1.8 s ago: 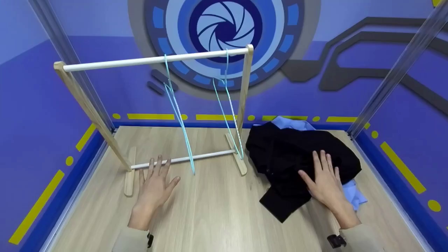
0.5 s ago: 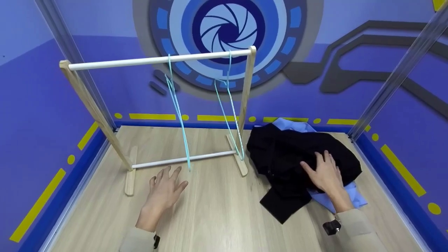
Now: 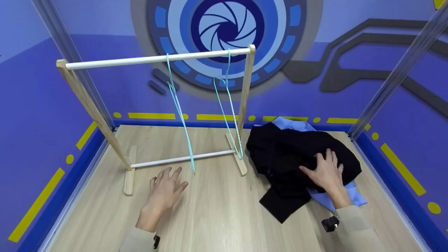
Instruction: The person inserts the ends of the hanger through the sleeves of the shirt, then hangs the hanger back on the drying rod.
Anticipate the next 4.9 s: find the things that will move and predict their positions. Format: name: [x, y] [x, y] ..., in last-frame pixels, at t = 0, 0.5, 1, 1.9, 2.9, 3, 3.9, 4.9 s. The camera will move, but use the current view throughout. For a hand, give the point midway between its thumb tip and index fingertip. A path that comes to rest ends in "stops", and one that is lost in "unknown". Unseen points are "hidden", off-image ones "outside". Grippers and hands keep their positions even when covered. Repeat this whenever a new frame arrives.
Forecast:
black button-up shirt: [298, 160] [297, 160] [297, 161] [296, 160] [288, 163] [288, 163] [286, 165] [280, 167]
left hand: [187, 177] [187, 178] [190, 181] [190, 183] [192, 183] [192, 183] [196, 185] [207, 187]
right hand: [310, 163] [310, 169] [311, 173] [314, 173] [303, 168] [300, 168] [298, 170] [286, 176]

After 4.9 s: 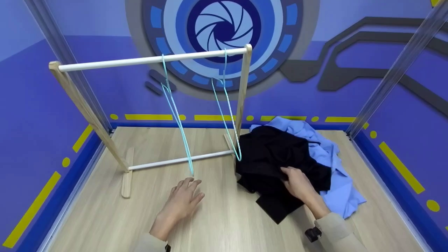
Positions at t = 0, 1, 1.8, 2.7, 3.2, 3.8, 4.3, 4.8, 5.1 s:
black button-up shirt: [279, 167] [268, 170] [254, 181] [248, 184] [246, 186] stops
left hand: [205, 189] [217, 189] [219, 189] [217, 194] [213, 195] [212, 192] [216, 188] [222, 192] [222, 192]
right hand: [285, 176] [267, 190] [256, 202] [249, 201] [256, 192] [268, 184] [271, 177] stops

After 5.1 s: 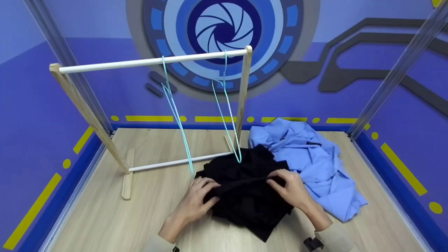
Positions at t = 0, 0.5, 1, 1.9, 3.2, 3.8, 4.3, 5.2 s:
left hand: [222, 194] [220, 192] [220, 191] [216, 187] [221, 188] [210, 180] [207, 179] [204, 182]
right hand: [270, 181] [270, 183] [279, 188] [269, 196] [281, 173] [285, 171] [288, 172] [290, 167]

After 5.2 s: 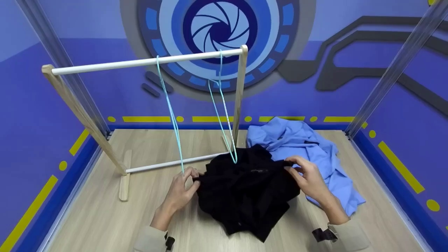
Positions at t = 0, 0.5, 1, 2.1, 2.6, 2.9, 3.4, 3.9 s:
black button-up shirt: [246, 192] [244, 193] [242, 193] [240, 191] [237, 190] [231, 192] [229, 195] [229, 196]
left hand: [201, 182] [202, 181] [202, 179] [192, 177] [187, 168] [188, 170] [190, 176] [205, 177]
right hand: [287, 167] [290, 166] [292, 163] [299, 157] [301, 155] [302, 156] [294, 159] [288, 162]

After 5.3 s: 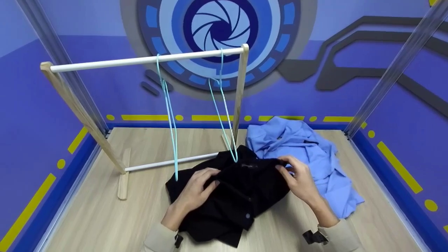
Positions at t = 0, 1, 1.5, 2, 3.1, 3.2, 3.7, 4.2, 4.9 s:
left hand: [222, 179] [209, 173] [205, 173] [203, 174] [198, 171] [198, 171] [197, 170] stops
right hand: [279, 166] [273, 173] [288, 179] [287, 183] [298, 167] [299, 168] [310, 172] [309, 170] [314, 168]

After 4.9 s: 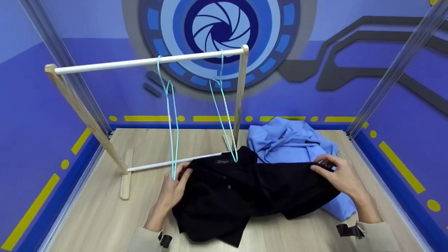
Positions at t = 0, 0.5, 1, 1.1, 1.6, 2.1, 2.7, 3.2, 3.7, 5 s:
left hand: [195, 170] [198, 171] [199, 173] [200, 173] [202, 175] [203, 176] [204, 175] [206, 176] [204, 175] [208, 176]
right hand: [314, 168] [304, 176] [289, 175] [285, 175] [268, 175] [264, 180] [266, 182] [268, 179] [270, 176] [270, 175]

